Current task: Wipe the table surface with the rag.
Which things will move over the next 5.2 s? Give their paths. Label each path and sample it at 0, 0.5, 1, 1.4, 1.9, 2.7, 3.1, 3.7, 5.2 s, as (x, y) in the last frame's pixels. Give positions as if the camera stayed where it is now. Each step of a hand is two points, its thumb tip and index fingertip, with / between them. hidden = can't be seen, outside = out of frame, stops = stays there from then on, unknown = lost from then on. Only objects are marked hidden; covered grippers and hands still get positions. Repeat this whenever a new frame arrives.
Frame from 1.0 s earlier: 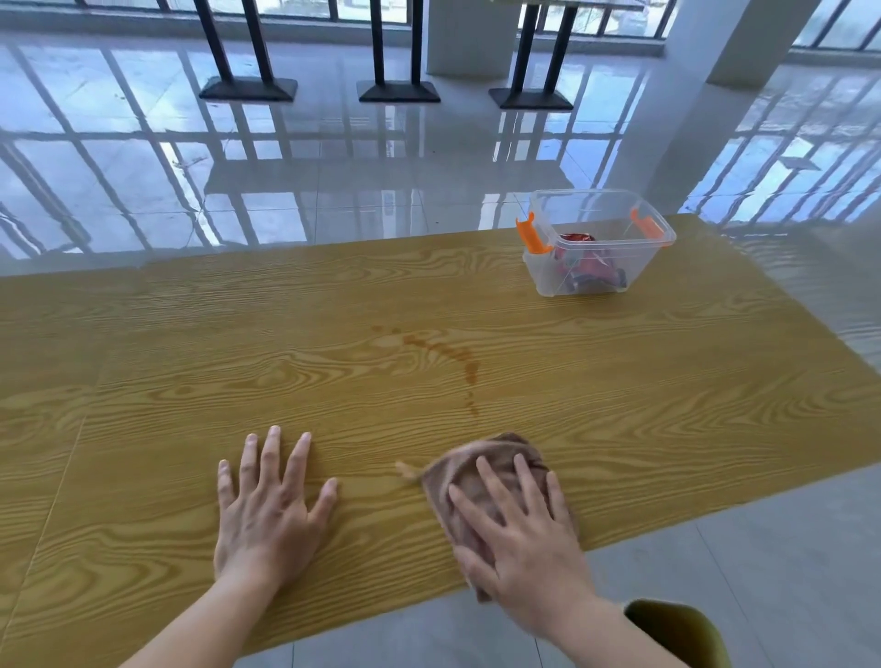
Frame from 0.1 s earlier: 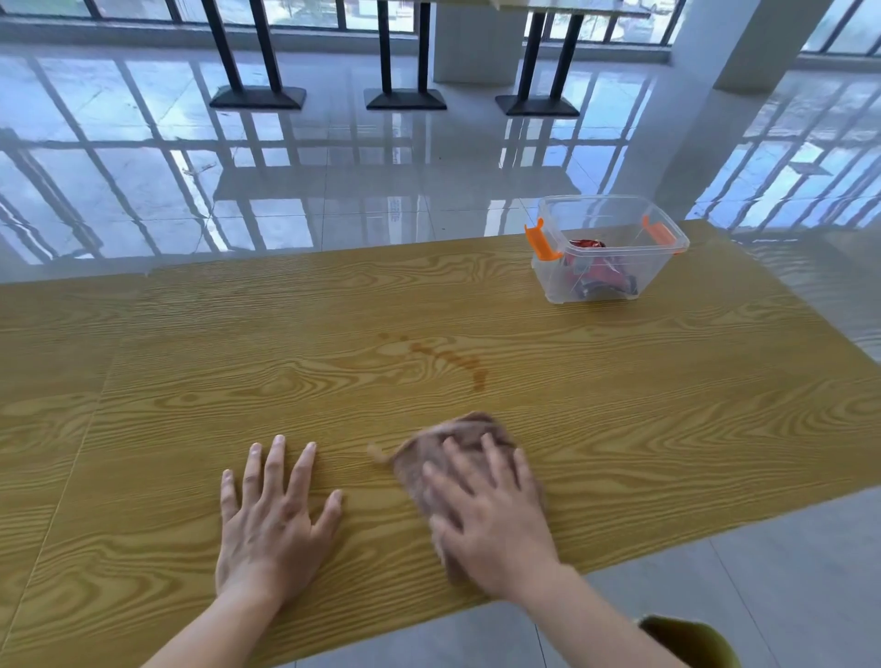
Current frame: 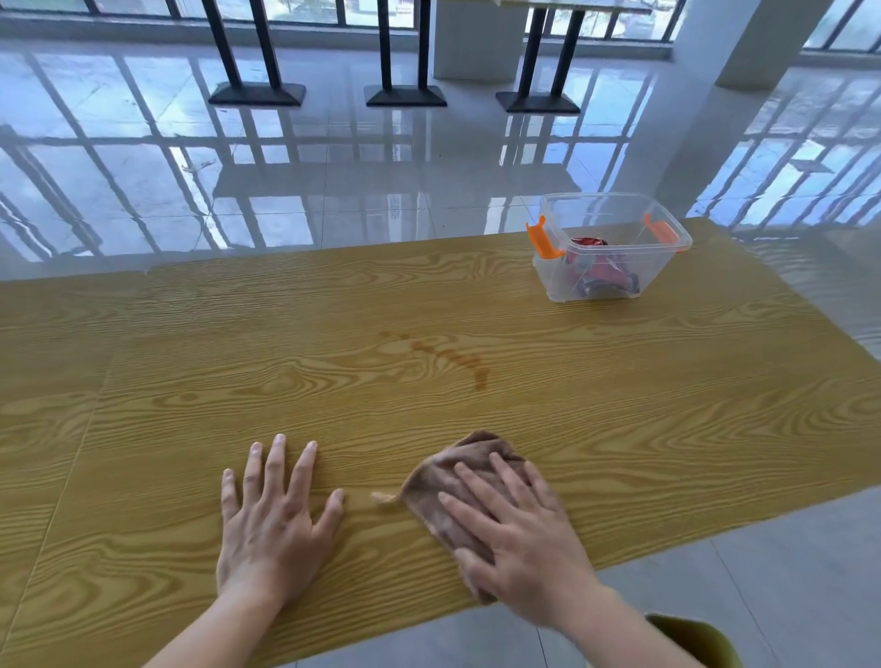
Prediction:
brown rag: (471, 500) (496, 490) (487, 481) (496, 395) (487, 371) (525, 381) (478, 410) (476, 410) (431, 332)
left hand: (339, 493)/(310, 445) (338, 490)/(310, 442) (342, 439)/(311, 397) (341, 437)/(309, 392) (343, 439)/(312, 398) (343, 439)/(311, 399) (343, 441)/(312, 401) stops
right hand: (456, 555)/(444, 497) (487, 538)/(474, 482) (474, 539)/(456, 480) (471, 418)/(476, 378) (451, 392)/(457, 357) (496, 394)/(510, 360) (450, 433)/(448, 389) (452, 432)/(456, 383) (409, 339)/(419, 307)

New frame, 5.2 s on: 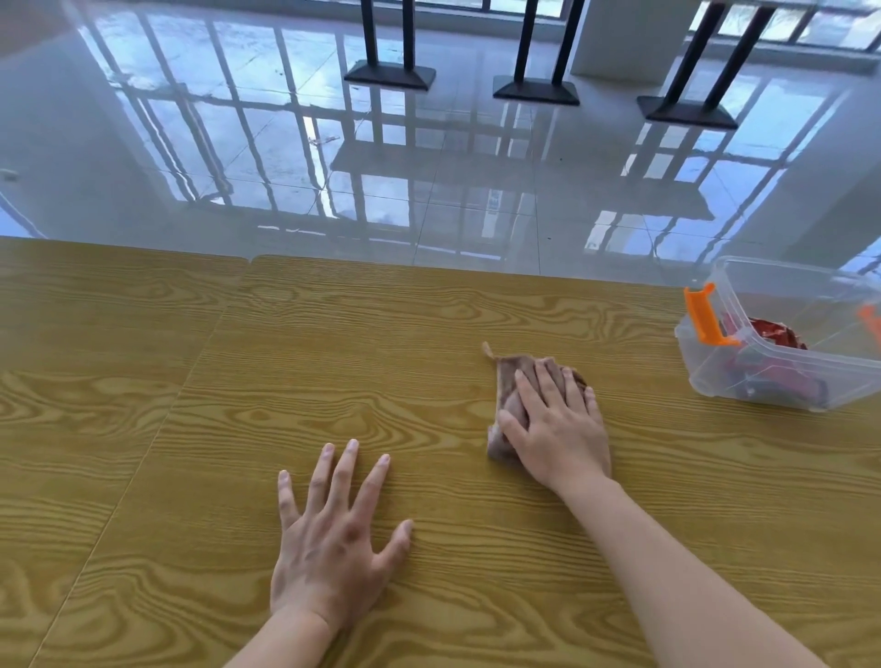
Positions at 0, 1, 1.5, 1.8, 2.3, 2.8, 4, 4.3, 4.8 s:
brown rag: (534, 404) (600, 463) (516, 470) (462, 497) (582, 476) (425, 597) (266, 520) (280, 496) (265, 411)
left hand: (408, 524)/(382, 462) (379, 513)/(373, 455) (303, 542)/(304, 478) (307, 545)/(296, 481) (303, 544)/(290, 481) (253, 557)/(271, 499) (271, 579)/(246, 477) (275, 551)/(253, 478) (258, 443)/(240, 382)
right hand: (507, 408)/(525, 367) (567, 472)/(587, 427) (490, 481)/(504, 425) (411, 510)/(447, 457) (541, 480)/(574, 439) (396, 623)/(409, 554) (308, 588)/(293, 520) (320, 574)/(299, 515) (302, 463)/(289, 416)

